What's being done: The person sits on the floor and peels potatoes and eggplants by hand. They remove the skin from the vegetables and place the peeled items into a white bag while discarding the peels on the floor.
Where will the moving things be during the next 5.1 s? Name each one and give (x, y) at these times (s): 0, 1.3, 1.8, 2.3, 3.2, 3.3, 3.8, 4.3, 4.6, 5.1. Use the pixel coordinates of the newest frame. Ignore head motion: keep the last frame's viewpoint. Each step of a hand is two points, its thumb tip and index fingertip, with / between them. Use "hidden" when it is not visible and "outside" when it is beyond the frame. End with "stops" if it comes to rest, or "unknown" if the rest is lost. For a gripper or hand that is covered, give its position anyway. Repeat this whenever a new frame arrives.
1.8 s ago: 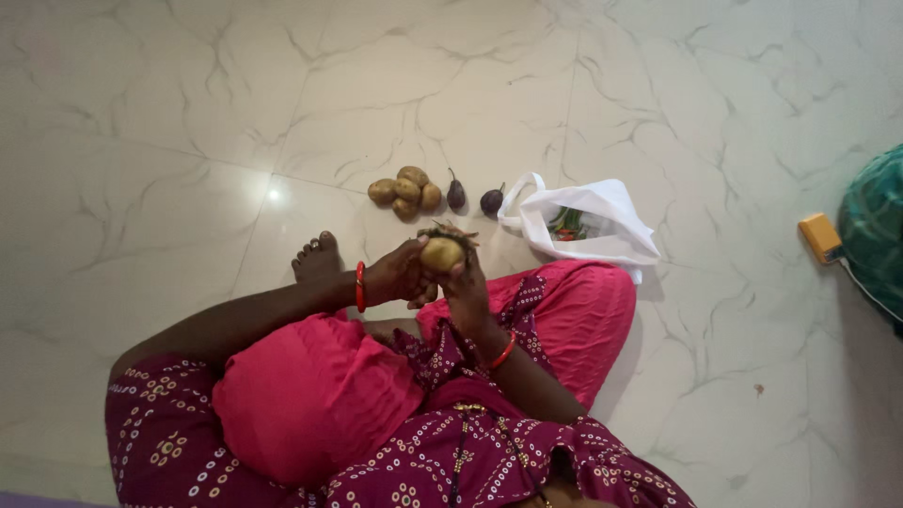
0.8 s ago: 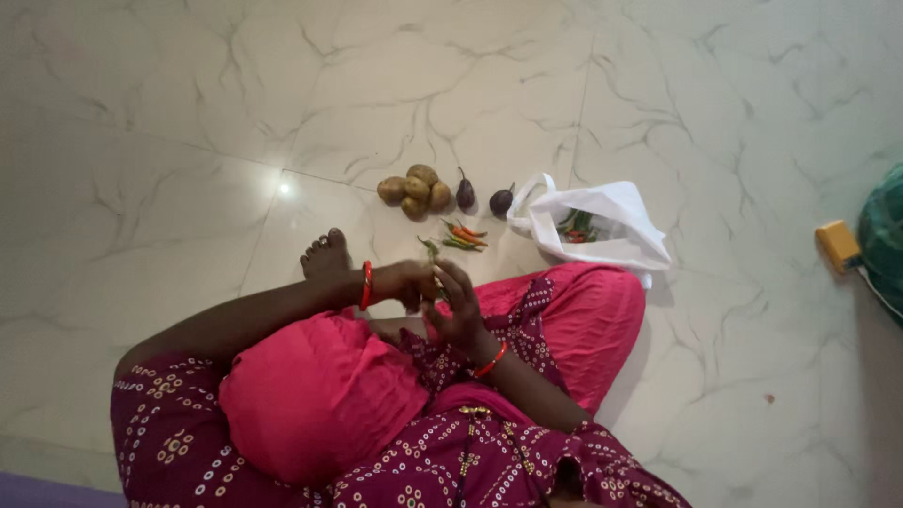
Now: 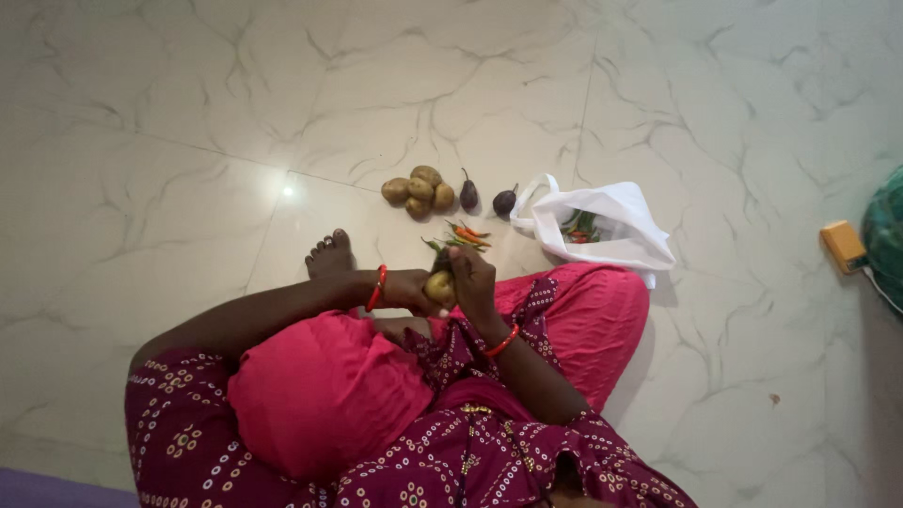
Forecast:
light brown potato: (440, 286) (442, 270) (448, 283) (443, 279) (437, 277) (437, 276) (434, 275) (433, 275) (431, 281) (415, 261)
small green patterned cloth: (442, 261) (443, 255) (463, 268) (454, 268) (425, 279) (431, 273) (435, 266) (439, 267) (437, 273) (430, 282)
left hand: (448, 311)/(447, 310) (432, 253)/(442, 283) (436, 271)/(448, 301) (432, 285)/(450, 284) (439, 310)/(440, 301) (440, 300)/(444, 294) (446, 287)/(441, 285) (438, 291)/(438, 270) (434, 296)/(434, 276) (422, 262)/(412, 273)
right hand: (458, 249)/(447, 251) (446, 276)/(445, 252) (481, 271)/(471, 271) (461, 275)/(459, 257) (444, 292)/(428, 273) (443, 294)/(433, 266) (419, 302)/(441, 262) (422, 306)/(443, 265) (423, 307)/(444, 271) (408, 295)/(425, 253)

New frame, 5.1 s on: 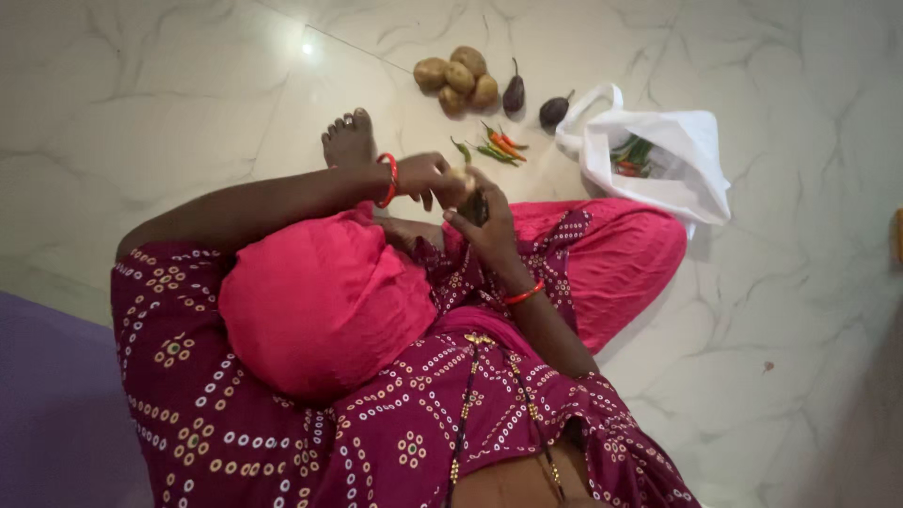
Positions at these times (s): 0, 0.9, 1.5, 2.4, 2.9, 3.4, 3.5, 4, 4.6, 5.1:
light brown potato: (459, 181) (446, 141) (440, 120) stops
small green patterned cloth: (473, 206) (550, 177) (582, 166) hidden hidden hidden hidden (491, 198) (541, 190) (576, 185)
small purple eggplant: hidden hidden hidden hidden hidden (648, 123) (655, 149) (460, 193) (442, 187) (444, 188)
white bag with handles: (655, 161) (655, 161) (655, 161) (655, 161) (657, 187) (636, 151) (643, 150) (642, 151) (639, 160) (680, 146)
left hand: (467, 182)/(452, 193) (423, 109)/(429, 113) (415, 134)/(418, 137) (447, 158)/(450, 166) (452, 154)/(454, 166) (452, 150)/(457, 154) (451, 148)/(456, 154) (463, 168)/(471, 184) (453, 161)/(460, 179) (454, 167)/(453, 162)
right hand: (447, 215)/(473, 173) (429, 127)/(437, 112) (580, 168)/(582, 172) (614, 201)/(634, 204) (650, 162)/(653, 161) (650, 136)/(662, 118) (653, 156)/(672, 140) (492, 196)/(493, 173) (696, 149)/(703, 156) (598, 166)/(591, 164)

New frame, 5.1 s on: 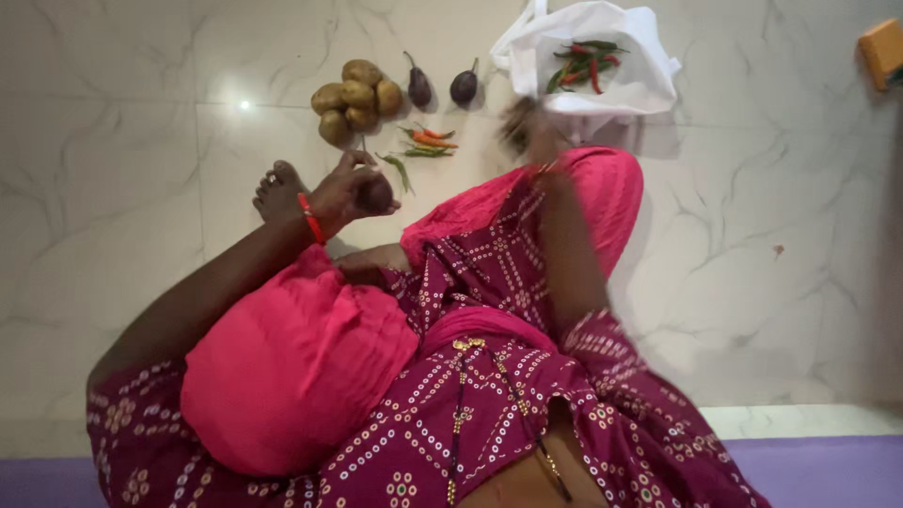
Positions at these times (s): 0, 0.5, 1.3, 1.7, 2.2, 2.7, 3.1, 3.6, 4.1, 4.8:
small green patterned cloth: (518, 127) (502, 133) (476, 142) (478, 146) (478, 135) (477, 160) (452, 135) (458, 180) (454, 165) hidden
small purple eggplant: (374, 193) (406, 166) (482, 152) (482, 156) (489, 145) (468, 181) (466, 179) (463, 177) (460, 174) (449, 141)
left hand: (374, 168)/(373, 161) (416, 151)/(407, 143) (287, 217)/(298, 223) (317, 229)/(315, 222) (437, 153)/(434, 122) (452, 191)/(434, 212) (437, 167)/(434, 196) (444, 177)/(439, 207) (443, 200)/(438, 214) (432, 176)/(437, 182)
right hand: (532, 98)/(525, 98) (410, 179)/(415, 144) (467, 155)/(472, 137) (469, 162)/(471, 146) (508, 110)/(480, 113) (478, 152)/(468, 161) (445, 173)/(441, 147) (446, 192)/(449, 168) (478, 151)/(447, 158) (437, 202)/(426, 179)

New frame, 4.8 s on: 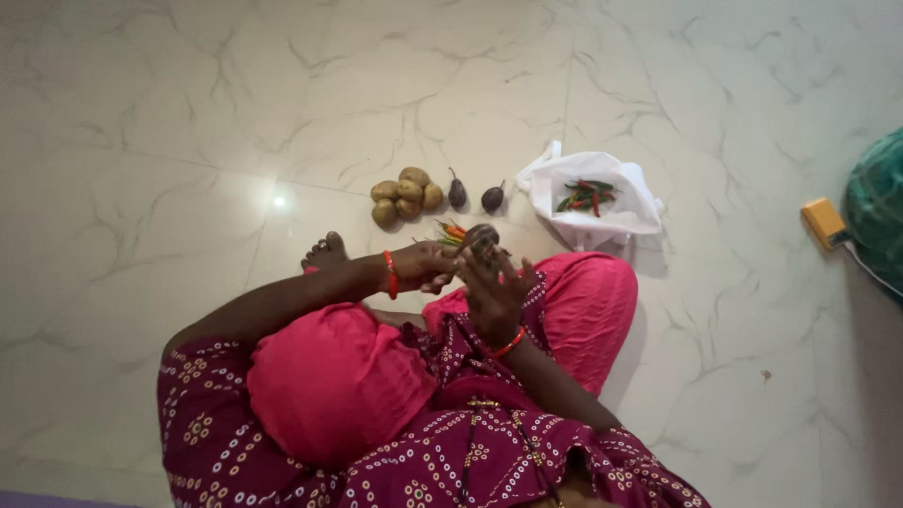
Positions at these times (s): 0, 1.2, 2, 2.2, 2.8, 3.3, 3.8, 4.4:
small green patterned cloth: hidden (481, 285) (443, 247) (450, 253) (466, 268) (466, 295) (477, 287) (475, 270)
small purple eggplant: (480, 238) (484, 297) (441, 256) (440, 244) (447, 246) (449, 251) (444, 263) (445, 253)
left hand: (459, 264)/(461, 271) (459, 310)/(449, 318) (458, 272)/(468, 245) (453, 265)/(456, 234) (455, 266)/(462, 232) (447, 280)/(470, 250) (452, 284)/(460, 263) (447, 272)/(452, 246)
right hand: (466, 281)/(461, 261) (470, 312)/(470, 287) (450, 258)/(444, 230) (452, 272)/(453, 240) (465, 260)/(465, 245) (464, 271)/(454, 273) (467, 282)/(465, 294) (495, 247)/(469, 247)

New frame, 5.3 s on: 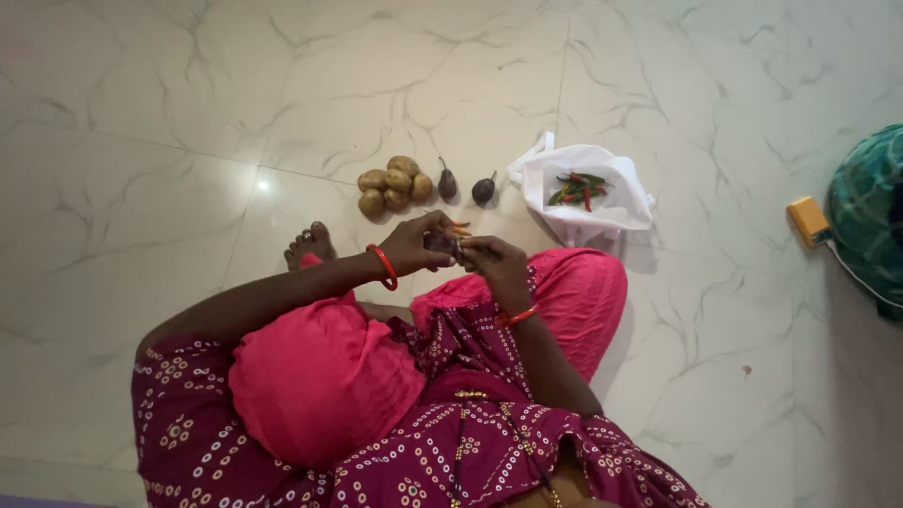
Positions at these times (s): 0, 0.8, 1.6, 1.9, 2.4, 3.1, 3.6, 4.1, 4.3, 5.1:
small green patterned cloth: (467, 257) (522, 240) (453, 259) (463, 271) (471, 260) (470, 274) (469, 285) (477, 223) (475, 240) (469, 265)
small purple eggplant: (440, 244) (429, 230) (462, 268) (470, 280) (470, 278) (474, 274) stops
left hand: (451, 261)/(449, 232) (431, 207)/(429, 208) (446, 242)/(438, 238) (449, 256)/(447, 251) (449, 273)/(441, 287) (440, 264)/(431, 273) (447, 266)/(444, 269) (446, 250)/(444, 269) (438, 250)/(445, 263) (453, 274)/(440, 288)
right hand: (468, 252)/(467, 242) (540, 228)/(529, 219) (446, 272)/(449, 237) (477, 250)/(452, 252) (491, 242)/(467, 255) (441, 275)/(442, 247) (490, 248)/(454, 253) (462, 254)/(464, 228) (436, 278)/(434, 250) (489, 251)/(453, 253)

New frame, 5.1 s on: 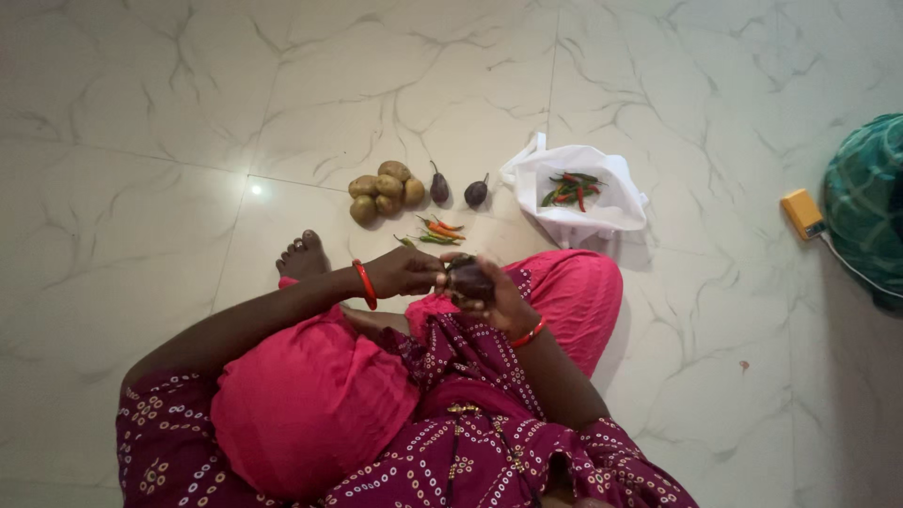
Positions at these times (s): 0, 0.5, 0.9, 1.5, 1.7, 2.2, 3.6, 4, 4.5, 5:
small green patterned cloth: (460, 270) (460, 248) (456, 256) (451, 266) (458, 281) (448, 274) (482, 250) (478, 258) (487, 262) (474, 273)
small purple eggplant: (471, 281) (458, 267) (462, 237) (458, 283) (471, 284) (463, 279) (449, 260) (442, 268) (439, 260) (430, 266)
left hand: (445, 279)/(433, 294) (441, 284)/(439, 296) (435, 252)/(434, 277) (441, 285)/(430, 299) (442, 280)/(434, 296) (433, 280)/(419, 279) (449, 271)/(441, 268) (445, 260)/(444, 272) (432, 236)/(443, 254) (429, 238)/(440, 264)
right hand: (480, 254)/(444, 258) (475, 242)/(459, 239) (436, 283)/(425, 254) (461, 253)/(444, 271) (471, 251)/(447, 278) (458, 273)/(433, 267) (515, 240)/(480, 222) (465, 251)/(458, 229) (480, 250)/(474, 242) (459, 266)/(462, 256)

